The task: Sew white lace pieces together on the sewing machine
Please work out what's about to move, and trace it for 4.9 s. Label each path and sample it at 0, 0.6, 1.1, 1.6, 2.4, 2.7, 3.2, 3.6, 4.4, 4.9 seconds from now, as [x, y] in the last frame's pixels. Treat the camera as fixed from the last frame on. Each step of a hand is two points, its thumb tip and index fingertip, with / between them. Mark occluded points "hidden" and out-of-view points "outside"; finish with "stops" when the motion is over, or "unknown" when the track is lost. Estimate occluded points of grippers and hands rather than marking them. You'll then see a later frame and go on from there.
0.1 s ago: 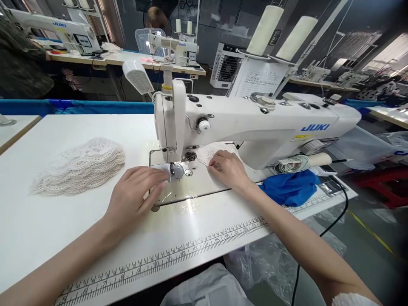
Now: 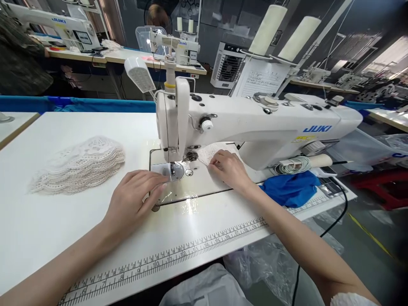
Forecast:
white lace piece: [214, 154] [166, 223] [164, 212] [162, 210] [161, 216] [160, 219] [153, 228] [147, 232] [152, 232] [161, 229]
left hand: [161, 187]/[169, 181] [168, 199]/[162, 204] [168, 196]/[162, 190] [156, 193]/[157, 204] [157, 196]/[159, 208] [156, 197]/[157, 211] [154, 199]/[157, 211] [152, 200]/[152, 215] [153, 203]/[156, 217] [164, 206]/[165, 206]
right hand: [214, 164]/[213, 167] [166, 215]/[164, 212] [170, 193]/[172, 195] [175, 202]/[167, 192] [177, 193]/[176, 200] [185, 194]/[181, 197] [175, 218]/[176, 222] [168, 222]/[174, 223] [179, 221]/[179, 229] [197, 241]/[193, 232]

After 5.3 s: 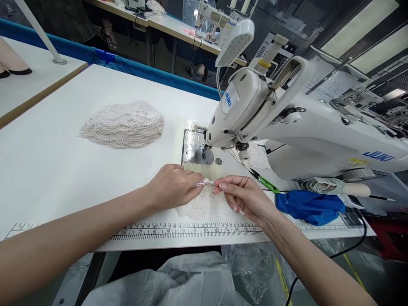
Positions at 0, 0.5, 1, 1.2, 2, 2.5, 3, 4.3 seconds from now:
white lace piece: [203, 200] [205, 194] [206, 190] stops
left hand: [202, 182]/[193, 188] [204, 179]/[192, 188] [202, 175]/[199, 177] [201, 175]/[200, 177] [202, 175]/[203, 176] [204, 175]/[205, 178] [205, 176]/[205, 178] [203, 174]/[205, 170]
right hand: [220, 185]/[214, 184] [210, 172]/[214, 172] [212, 176]/[210, 174] [213, 177]/[210, 174] [215, 180]/[211, 180] [216, 182]/[214, 174] [215, 182]/[214, 180] [207, 165]/[204, 167]

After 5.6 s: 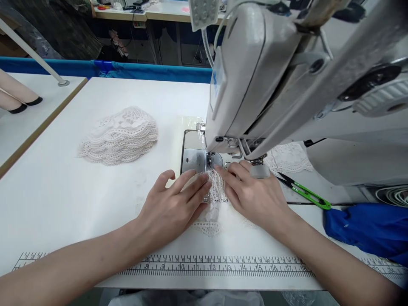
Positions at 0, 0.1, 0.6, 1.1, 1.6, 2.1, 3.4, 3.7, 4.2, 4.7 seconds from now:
white lace piece: [214, 201] [216, 201] [214, 197] [213, 192] [214, 190] [214, 186] [212, 178] [213, 175] [214, 170] [212, 174]
left hand: [206, 196]/[212, 184] [207, 197]/[212, 185] [207, 194]/[212, 181] [207, 189]/[211, 176] [208, 186]/[211, 173] [207, 185]/[212, 172] [202, 203]/[200, 201] [203, 185]/[199, 187] [208, 180]/[202, 187] [217, 195]/[203, 192]
right hand: [230, 177]/[219, 165] [234, 175]/[225, 163] [229, 180]/[217, 167] [227, 179]/[217, 164] [227, 177]/[217, 161] [228, 174]/[217, 160] [220, 201]/[216, 193] [224, 186]/[217, 181] [228, 173]/[224, 179] [223, 179]/[218, 181]

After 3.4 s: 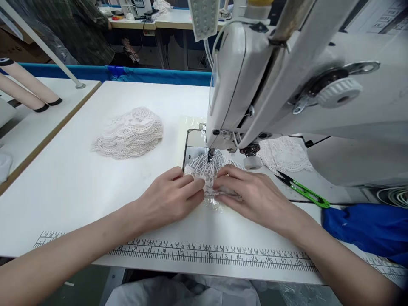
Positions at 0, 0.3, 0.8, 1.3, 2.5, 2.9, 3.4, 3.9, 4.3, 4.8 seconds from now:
white lace piece: [212, 173] [213, 170] [214, 165] [212, 169] [211, 169] [212, 167] [212, 165] [211, 161] [209, 161] [209, 156]
left hand: [202, 194]/[200, 193] [203, 178]/[199, 181] [208, 174]/[202, 181] [216, 188]/[203, 185] [204, 186]/[214, 178] [202, 176]/[214, 168] [205, 187]/[212, 175] [207, 180]/[213, 168] [207, 186]/[212, 174] [208, 182]/[210, 166]
right hand: [219, 194]/[216, 188] [223, 180]/[217, 176] [227, 168]/[223, 174] [222, 174]/[218, 176] [225, 181]/[216, 185] [224, 172]/[216, 171] [223, 178]/[215, 179] [223, 171]/[215, 170] [217, 179]/[214, 170] [218, 174]/[215, 166]

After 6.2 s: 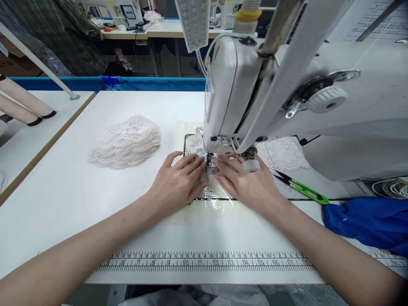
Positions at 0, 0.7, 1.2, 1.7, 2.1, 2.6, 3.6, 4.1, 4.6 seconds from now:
white lace piece: [207, 153] [204, 174] [213, 185] [215, 186] [215, 183] [210, 177] [210, 172] [208, 168] [206, 164]
left hand: [206, 180]/[208, 165] [198, 174]/[195, 168] [211, 192]/[211, 173] [212, 193]/[213, 172] [213, 192]/[213, 170] [208, 199]/[208, 186] [202, 184]/[210, 173] [200, 183]/[210, 175] [203, 185]/[211, 175]
right hand: [217, 173]/[217, 161] [229, 171]/[219, 167] [228, 175]/[215, 168] [230, 175]/[217, 163] [227, 173]/[217, 161] [218, 193]/[215, 180] [222, 180]/[213, 180] stops

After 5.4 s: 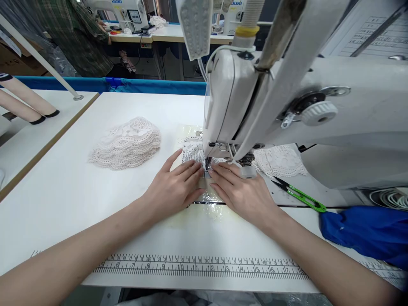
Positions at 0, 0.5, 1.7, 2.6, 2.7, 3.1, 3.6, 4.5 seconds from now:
white lace piece: [205, 157] [199, 150] [209, 215] [214, 216] [213, 218] [210, 222] [210, 228] [212, 231]
left hand: [205, 187]/[207, 170] [201, 180]/[202, 162] [200, 184]/[197, 180] [197, 191]/[203, 188] [200, 193]/[202, 189] [197, 188]/[200, 195] [199, 190]/[199, 197] [200, 192]/[199, 197]
right hand: [214, 181]/[212, 172] [220, 180]/[216, 173] [213, 186]/[215, 177] [214, 188]/[211, 186] [213, 189]/[209, 188] [219, 196]/[209, 187] [218, 201]/[209, 198] [218, 201]/[208, 194]

